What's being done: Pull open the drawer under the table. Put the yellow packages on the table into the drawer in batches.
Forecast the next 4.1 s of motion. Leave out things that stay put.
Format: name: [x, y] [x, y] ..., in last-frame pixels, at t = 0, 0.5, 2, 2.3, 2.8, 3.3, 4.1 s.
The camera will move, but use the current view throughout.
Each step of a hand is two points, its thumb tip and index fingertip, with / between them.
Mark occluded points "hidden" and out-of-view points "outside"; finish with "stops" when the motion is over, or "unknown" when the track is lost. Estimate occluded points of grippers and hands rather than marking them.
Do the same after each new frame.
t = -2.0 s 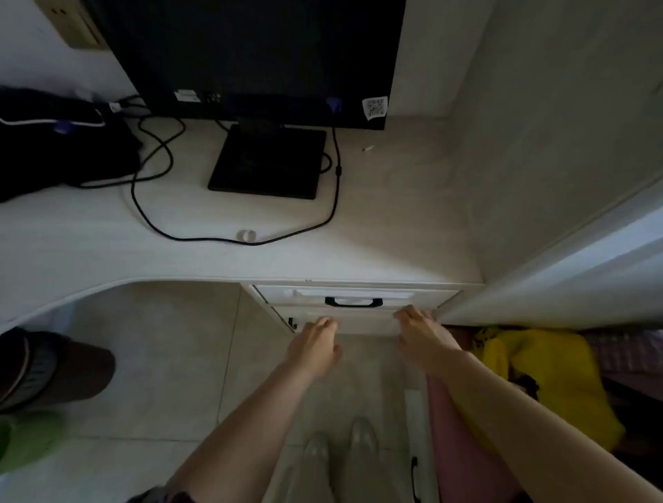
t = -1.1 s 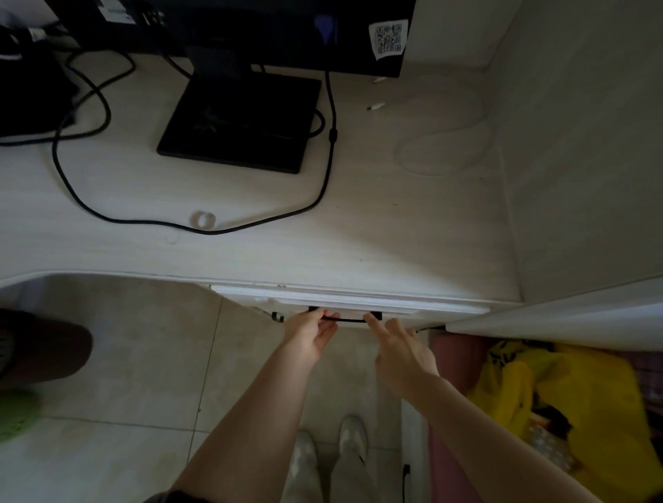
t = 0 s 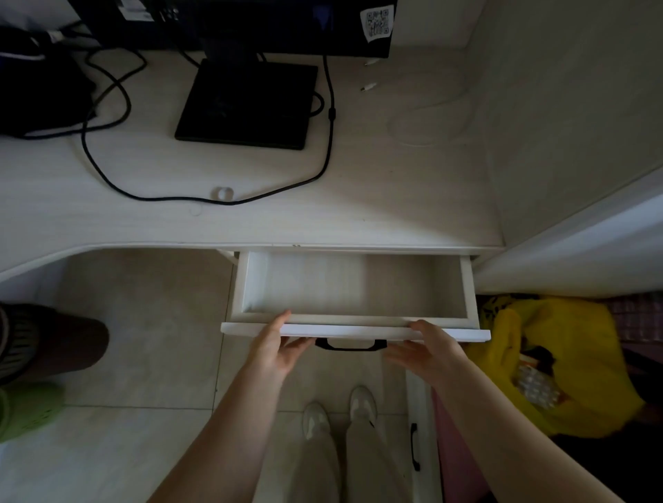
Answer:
white drawer with black handle: [355, 296] [354, 332] [106, 365] hidden hidden hidden hidden
left hand: [297, 312]/[296, 318] [294, 382]/[290, 385] outside outside outside outside outside
right hand: [402, 326]/[403, 328] [410, 390]/[413, 391] outside outside outside outside outside

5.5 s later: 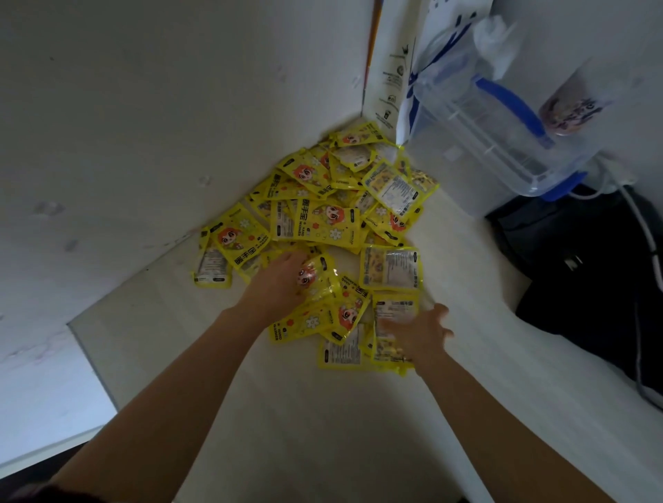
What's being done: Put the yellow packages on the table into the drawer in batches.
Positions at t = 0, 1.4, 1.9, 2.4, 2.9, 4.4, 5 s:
bunch of yellow packets, cartoon side up: [306, 274] [335, 227] [342, 239] [329, 249] [327, 342] outside outside
bunch of yellow packets, label side up: [396, 327] [389, 270] [390, 275] [403, 282] [431, 342] outside outside
left hand: [304, 295]/[307, 263] [330, 231]/[326, 209] [333, 239]/[337, 216] [330, 263]/[317, 247] [348, 341]/[322, 323] outside outside
right hand: [380, 326]/[426, 313] [399, 275]/[394, 262] [393, 281]/[385, 259] [400, 288]/[398, 257] [417, 341]/[439, 306] outside outside

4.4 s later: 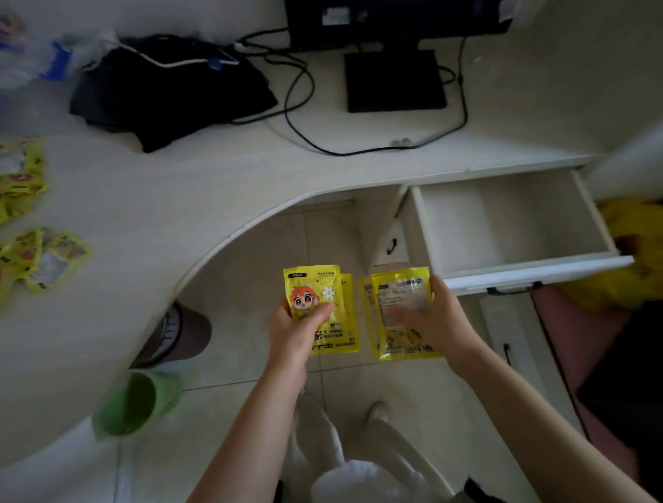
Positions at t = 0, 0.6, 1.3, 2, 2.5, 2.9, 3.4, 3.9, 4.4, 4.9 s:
bunch of yellow packets, cartoon side up: [320, 309] [458, 271] [468, 242] [454, 253] [452, 252] [452, 252] [452, 252] hidden hidden hidden
bunch of yellow packets, label side up: [404, 313] [561, 274] [515, 223] [493, 245] [486, 244] [486, 244] [486, 244] hidden hidden hidden
left hand: [333, 306]/[319, 296] [469, 269]/[454, 262] [477, 238]/[455, 236] [459, 258]/[439, 251] [461, 237]/[447, 224] [413, 255]/[404, 248] [259, 341]/[249, 331] [110, 342]/[109, 339] [15, 306]/[18, 307] outside
right hand: [388, 312]/[402, 289] [533, 276]/[546, 265] [496, 227]/[502, 223] [484, 249]/[487, 246] [503, 225]/[498, 213] [450, 237]/[437, 223] [311, 289]/[306, 279] [162, 275]/[154, 268] [50, 247]/[64, 240] [19, 243]/[47, 242]

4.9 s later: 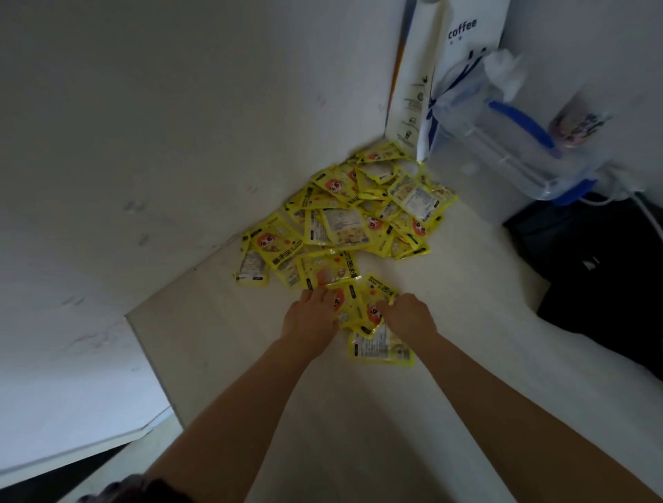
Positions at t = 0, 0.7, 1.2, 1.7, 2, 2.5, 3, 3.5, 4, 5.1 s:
bunch of yellow cartoon packets: [337, 303] [333, 327] [331, 282] [339, 281] [341, 302] [332, 310] [268, 252] [274, 240] [285, 239] [310, 330]
bunch of yellow cartoon packets: [377, 304] [386, 292] [409, 335] [382, 343] [382, 348] [384, 345] [360, 238] [347, 227] [338, 232] [387, 308]
left hand: [338, 315]/[332, 291] [334, 337]/[324, 307] [330, 286]/[326, 279] [339, 276]/[333, 255] [339, 304]/[332, 290] [336, 307]/[328, 299] [271, 246]/[267, 244] [274, 234]/[273, 234] [289, 226]/[284, 229] [307, 318]/[301, 319]
right hand: [378, 300]/[392, 315] [392, 287]/[404, 283] [401, 323]/[403, 317] [385, 340]/[382, 327] [394, 348]/[383, 331] [388, 340]/[383, 328] [357, 235]/[365, 235] [344, 224]/[358, 220] [341, 229]/[353, 223] [385, 303]/[394, 293]

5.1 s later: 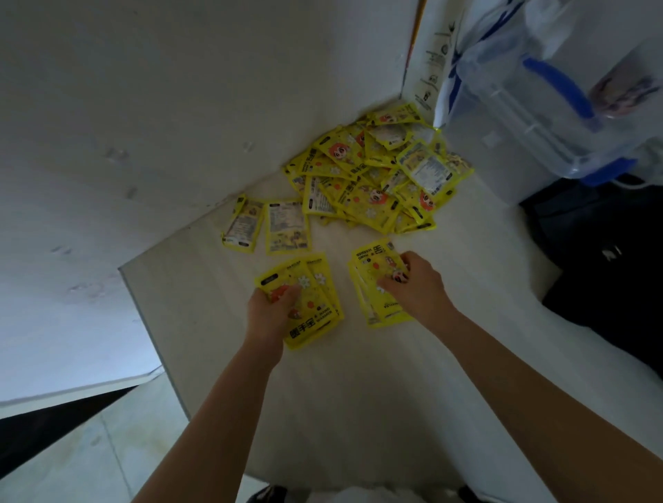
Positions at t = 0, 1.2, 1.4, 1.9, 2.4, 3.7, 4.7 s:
bunch of yellow cartoon packets: [300, 299] outside outside outside outside outside outside
bunch of yellow cartoon packets: [381, 283] outside outside outside outside outside outside
left hand: [297, 287]/[292, 287] outside outside outside outside outside outside
right hand: [378, 278]/[390, 268] outside outside outside outside outside outside

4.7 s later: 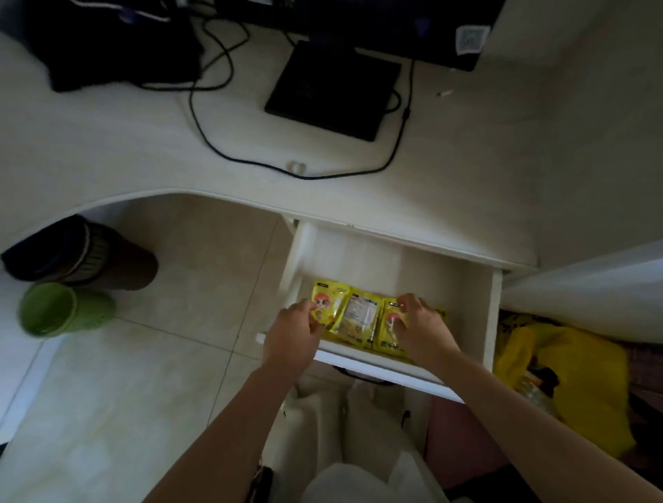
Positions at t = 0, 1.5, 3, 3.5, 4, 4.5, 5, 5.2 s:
left hand: [314, 318]/[317, 304] outside outside outside outside outside outside outside
right hand: [396, 318]/[398, 300] outside outside outside outside outside outside outside

